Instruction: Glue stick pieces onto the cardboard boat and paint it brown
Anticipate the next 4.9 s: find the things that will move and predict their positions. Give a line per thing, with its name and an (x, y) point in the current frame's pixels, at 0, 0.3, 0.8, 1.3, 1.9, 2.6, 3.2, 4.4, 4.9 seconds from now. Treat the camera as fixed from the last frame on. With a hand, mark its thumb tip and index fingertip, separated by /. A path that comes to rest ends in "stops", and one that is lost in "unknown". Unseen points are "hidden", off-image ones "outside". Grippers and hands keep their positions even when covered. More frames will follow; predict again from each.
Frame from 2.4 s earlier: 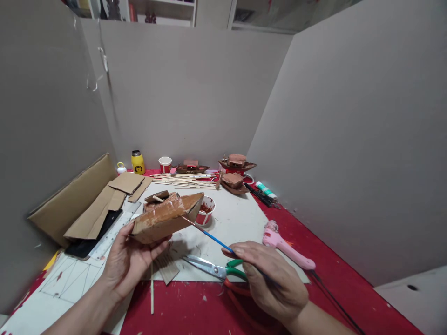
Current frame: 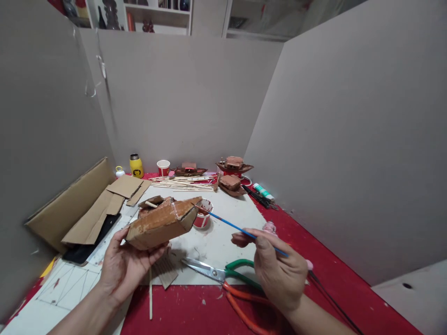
brown cardboard boat: (162, 222) (164, 223) (166, 225) (163, 222) (165, 221) (165, 234) (176, 239) (185, 248) (184, 241)
blue paintbrush: (242, 230) (233, 241) (237, 240) (235, 240) (244, 239) (238, 218) (230, 213) (228, 219) (229, 220)
left hand: (136, 226)/(145, 217) (137, 227)/(145, 216) (138, 229)/(145, 215) (138, 226)/(143, 215) (139, 226)/(144, 218) (161, 273)/(140, 225) (138, 246)/(150, 229) (158, 269)/(152, 218) (152, 235)/(158, 220)
right hand: (254, 238)/(244, 231) (248, 249)/(238, 239) (248, 245)/(240, 238) (249, 247)/(240, 241) (256, 251)/(249, 238) (239, 224)/(235, 214) (240, 224)/(229, 207) (241, 227)/(226, 215) (239, 227)/(226, 215)

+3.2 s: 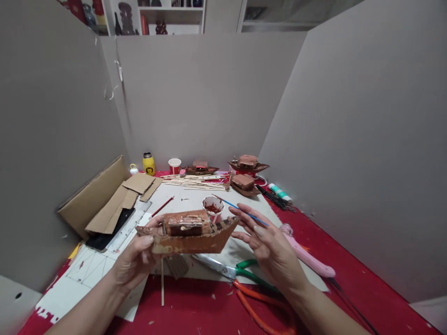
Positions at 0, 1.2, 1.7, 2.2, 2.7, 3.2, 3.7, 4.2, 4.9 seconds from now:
brown cardboard boat: (187, 233) (195, 241) (195, 235) (169, 214) (173, 218) (168, 214) (164, 211) stops
blue paintbrush: (241, 210) (239, 216) (240, 217) (260, 219) (260, 234) (264, 222) (231, 201) (232, 198) (234, 207)
left hand: (153, 236)/(163, 221) (171, 258)/(164, 212) (165, 228)/(170, 215) (146, 214)/(158, 211) (153, 216)/(163, 214) (148, 217)/(160, 213) (145, 215)/(156, 211) (145, 215)/(159, 214) (147, 217)/(162, 218)
right hand: (252, 221)/(240, 205) (252, 225)/(237, 212) (250, 224)/(237, 213) (272, 219)/(259, 213) (284, 241)/(266, 232) (273, 227)/(263, 221) (226, 200)/(224, 205) (231, 195)/(229, 201) (235, 206)/(229, 207)

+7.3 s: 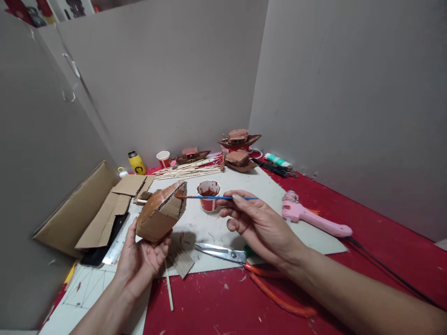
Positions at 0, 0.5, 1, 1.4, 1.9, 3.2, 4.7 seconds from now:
blue paintbrush: (219, 197) (209, 212) (220, 198) (208, 215) (213, 211) (220, 202) (213, 220)
right hand: (233, 197)/(227, 196) (224, 208)/(219, 208) (234, 197)/(230, 196) (224, 210)/(219, 212) (226, 209)/(220, 208) (234, 198)/(228, 198) (225, 219)/(217, 215)

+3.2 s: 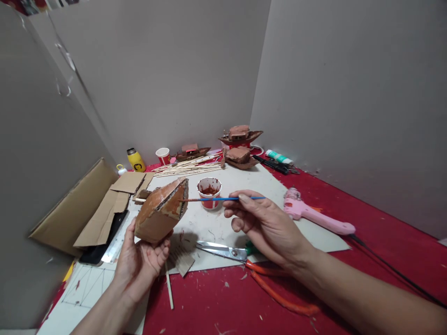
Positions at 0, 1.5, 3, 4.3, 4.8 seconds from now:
blue paintbrush: (223, 199) (216, 218) (208, 236) (212, 226) (209, 237)
left hand: (141, 223)/(160, 221) (144, 222)/(159, 216) (144, 223)/(151, 211) (150, 224)/(153, 215) (150, 223)/(154, 215)
right hand: (239, 195)/(232, 195) (228, 217)/(220, 213) (217, 245)/(198, 234) (224, 242)/(204, 227) (223, 243)/(203, 228)

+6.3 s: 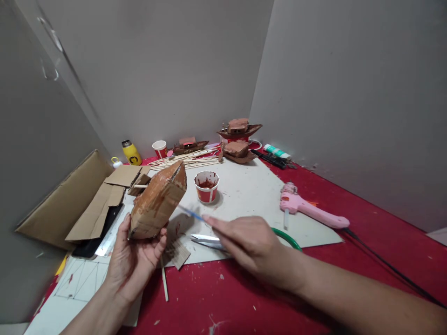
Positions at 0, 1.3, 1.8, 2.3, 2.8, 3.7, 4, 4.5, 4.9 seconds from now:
blue paintbrush: (206, 221) (213, 214) (214, 213) (213, 214) (212, 220) (214, 213) (218, 211) (202, 224) (210, 214)
right hand: (218, 235)/(200, 222) (223, 234)/(203, 217) (224, 234)/(206, 219) (224, 234)/(206, 220) (225, 234)/(207, 220) (224, 217)/(207, 208) (228, 218)/(211, 204) (220, 231)/(200, 218) (224, 228)/(204, 213)

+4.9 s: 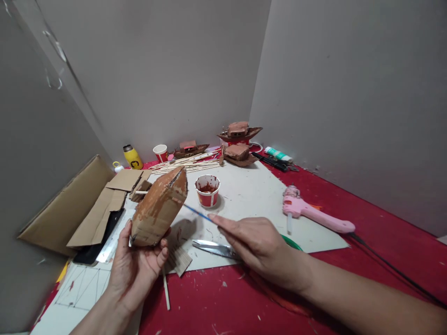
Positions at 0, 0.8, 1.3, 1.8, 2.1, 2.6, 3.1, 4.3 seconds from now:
blue paintbrush: (210, 220) (221, 206) (224, 207) (230, 201) (224, 215) (211, 232) (210, 231) (240, 181)
left hand: (138, 224)/(153, 214) (140, 225)/(156, 216) (139, 224)/(152, 217) (139, 223)/(149, 219) (138, 224)/(147, 218) (142, 223)/(147, 219) (149, 223)/(152, 219) (142, 222)/(149, 218)
right hand: (225, 234)/(204, 219) (231, 221)/(214, 206) (239, 216)/(221, 204) (239, 215)/(223, 203) (239, 228)/(220, 215) (226, 241)/(205, 230) (222, 248)/(201, 236) (243, 199)/(233, 192)

